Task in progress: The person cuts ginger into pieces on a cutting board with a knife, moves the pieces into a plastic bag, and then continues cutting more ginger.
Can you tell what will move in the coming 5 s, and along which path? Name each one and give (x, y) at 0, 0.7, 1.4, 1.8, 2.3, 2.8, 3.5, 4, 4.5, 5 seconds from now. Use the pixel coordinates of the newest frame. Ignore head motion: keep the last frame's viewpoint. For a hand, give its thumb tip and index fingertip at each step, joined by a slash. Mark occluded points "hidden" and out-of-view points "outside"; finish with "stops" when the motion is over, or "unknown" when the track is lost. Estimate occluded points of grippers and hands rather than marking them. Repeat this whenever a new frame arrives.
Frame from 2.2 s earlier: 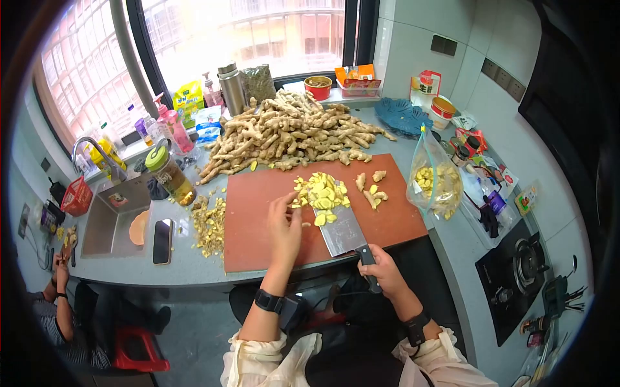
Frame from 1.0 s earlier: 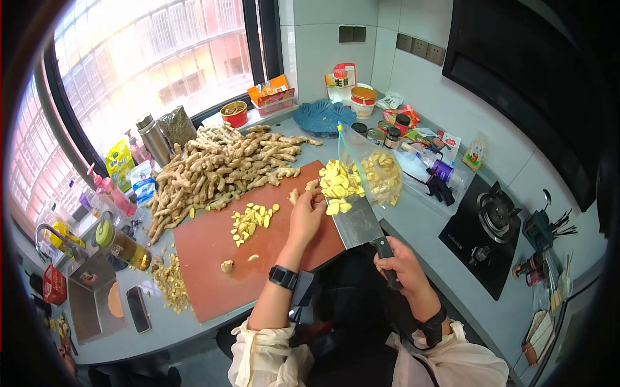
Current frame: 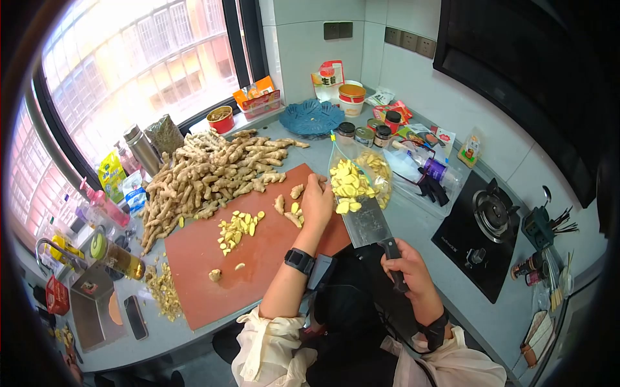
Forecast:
steel cleaver with black handle: (369, 225) (364, 190) (363, 196) (357, 213) (281, 224) (249, 223) (236, 231) (265, 232) (277, 248) (262, 257)
small bunch of ginger slices: (238, 229) (238, 229) (238, 229) (238, 229) (238, 229) (238, 229) (232, 240) (227, 244) (234, 242) (238, 245)
small ginger knob: (215, 275) (215, 275) (215, 275) (215, 275) (215, 275) (215, 275) (215, 275) (200, 269) stops
left hand: (328, 183)/(320, 182) (326, 186)/(321, 186) (329, 191)/(323, 186) (301, 206)/(299, 199) (210, 285)/(199, 279) (213, 289)/(200, 283) (215, 288)/(200, 282) (206, 275)/(193, 266) (215, 244)/(210, 231) (226, 248)/(227, 234)
right hand: (387, 263)/(383, 250) (383, 202)/(374, 194) (381, 218)/(375, 194) (395, 258)/(383, 216) (316, 256)/(302, 225) (295, 248)/(273, 225) (277, 237)/(252, 224) (306, 253)/(293, 233) (306, 277)/(303, 259) (287, 290)/(285, 270)

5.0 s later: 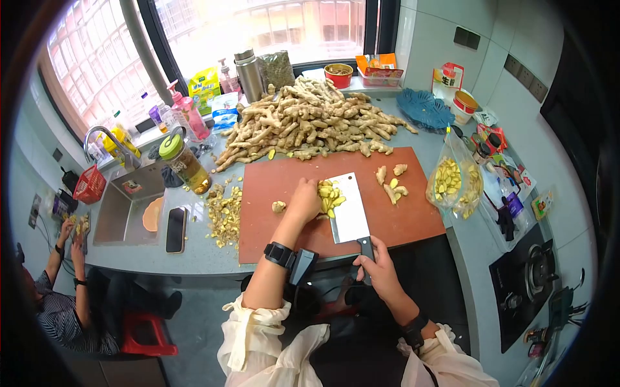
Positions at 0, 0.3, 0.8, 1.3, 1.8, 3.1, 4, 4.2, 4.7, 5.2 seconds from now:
steel cleaver with black handle: (351, 217) (346, 219) (351, 220) (351, 221) (348, 224) hidden (348, 223) (350, 224) (409, 212) (447, 216)
small bunch of ginger slices: (330, 196) (341, 200) (344, 203) (345, 204) (343, 207) hidden (342, 206) (343, 206) (403, 187) (441, 192)
left hand: (314, 195)/(319, 182) (328, 198)/(332, 184) (300, 190)/(304, 178) (316, 201)/(314, 193) (320, 196)/(319, 188) (320, 198)/(317, 196) (325, 221)/(321, 216) (325, 221)/(319, 214) (314, 227)/(307, 226) (352, 217)/(348, 212)

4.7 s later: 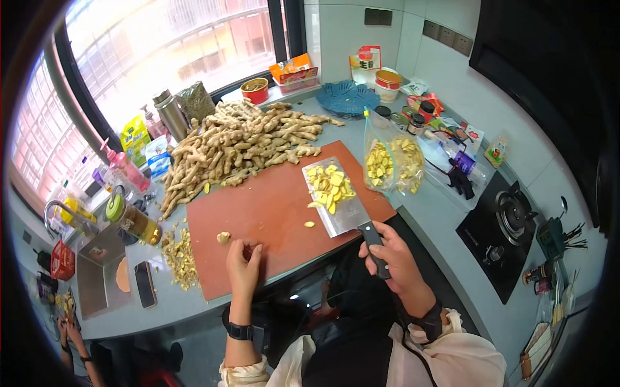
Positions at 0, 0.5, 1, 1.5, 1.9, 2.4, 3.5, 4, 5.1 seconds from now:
steel cleaver with black handle: (342, 208) (383, 201) (408, 192) (405, 168) (401, 165) (415, 176) (420, 177) (410, 171) (416, 198)
small bunch of ginger slices: (329, 186) (371, 179) (398, 170) (387, 156) hidden hidden hidden hidden hidden
left hand: (259, 248)/(253, 248) (291, 229)/(285, 225) (371, 175)/(358, 173) (369, 172)/(359, 175) (383, 162)/(376, 165) (383, 162)/(381, 154) (381, 170)/(374, 172) (388, 176)/(382, 177) (326, 182)/(325, 179)
right hand: (373, 248)/(366, 226) (415, 242)/(406, 221) (433, 227)/(424, 210) (412, 191)/(411, 172) (410, 199)/(410, 173) (433, 220)/(431, 186) (445, 220)/(439, 189) (426, 215)/(426, 184) (461, 253)/(446, 214)

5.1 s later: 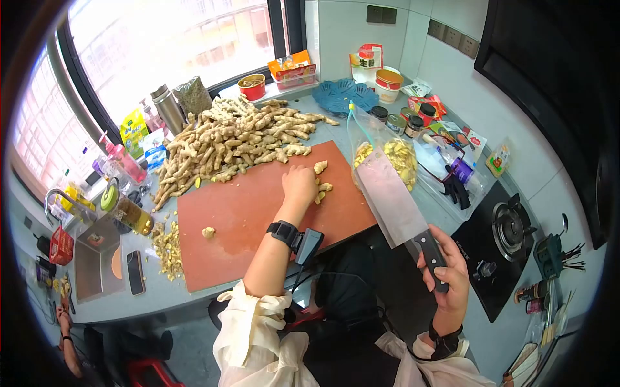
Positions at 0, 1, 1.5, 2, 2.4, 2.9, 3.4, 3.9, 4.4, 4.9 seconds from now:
steel cleaver with black handle: (397, 208) (402, 208) (400, 209) (398, 211) (392, 210) (405, 208) (417, 205) (432, 204) (431, 204) (314, 224)
yellow ginger slice: (291, 225) (291, 225) (291, 225) (291, 225) (290, 226) (314, 201) hidden hidden hidden hidden
yellow ginger slice: hidden hidden hidden (304, 185) (292, 225) (316, 199) (324, 183) (333, 165) hidden hidden
left hand: (313, 183)/(313, 180) (320, 194)/(317, 189) (318, 193)/(317, 193) (307, 190)/(304, 187) (292, 229)/(290, 222) (315, 204)/(309, 200) (319, 198)/(317, 194) (336, 169)/(329, 166) (351, 158)/(346, 149) (212, 230)/(203, 224)

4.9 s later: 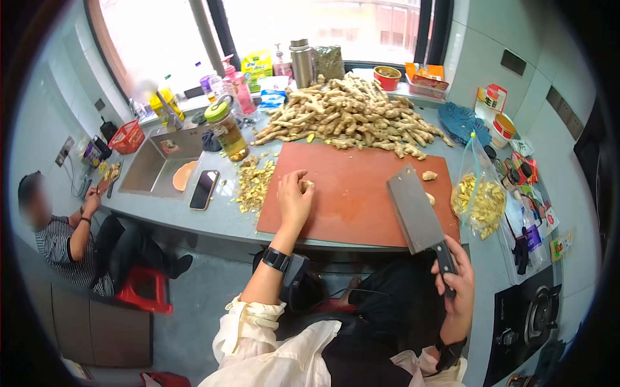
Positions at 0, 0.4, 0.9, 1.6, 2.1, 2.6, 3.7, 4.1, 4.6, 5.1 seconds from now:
steel cleaver with black handle: (419, 220) (382, 195) (385, 179) (382, 180) (383, 180) (382, 181) (382, 180) (382, 181) (381, 182) (373, 195)
small ginger knob: (306, 185) (330, 196) (334, 200) stops
left hand: (314, 185)/(308, 175) (332, 198)/(327, 192) (336, 202)/(330, 194) stops
right hand: (447, 276)/(447, 238) (405, 232)/(407, 203) (410, 210)/(413, 189) (411, 209)/(415, 194) (411, 209)/(416, 195) (411, 209)/(416, 195) (410, 209)/(416, 195) (411, 209)/(417, 195) (405, 213)/(413, 195) (398, 229)/(403, 214)

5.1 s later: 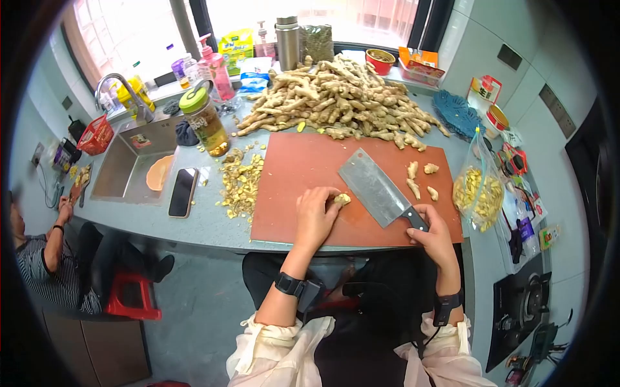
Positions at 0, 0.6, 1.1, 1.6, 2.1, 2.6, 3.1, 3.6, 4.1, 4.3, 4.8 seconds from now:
steel cleaver with black handle: (380, 193) (367, 190) (358, 196) (353, 183) (355, 186) (341, 175) (351, 180) (333, 173) (355, 177) (351, 177) (347, 182)
right hand: (409, 230)/(412, 213) (399, 231)/(399, 202) (398, 230)/(394, 213) (382, 221)/(382, 197) (386, 227)/(388, 202) (368, 218)/(370, 195) (379, 224)/(380, 198) (358, 215)/(362, 193) (379, 221)/(380, 195) stops

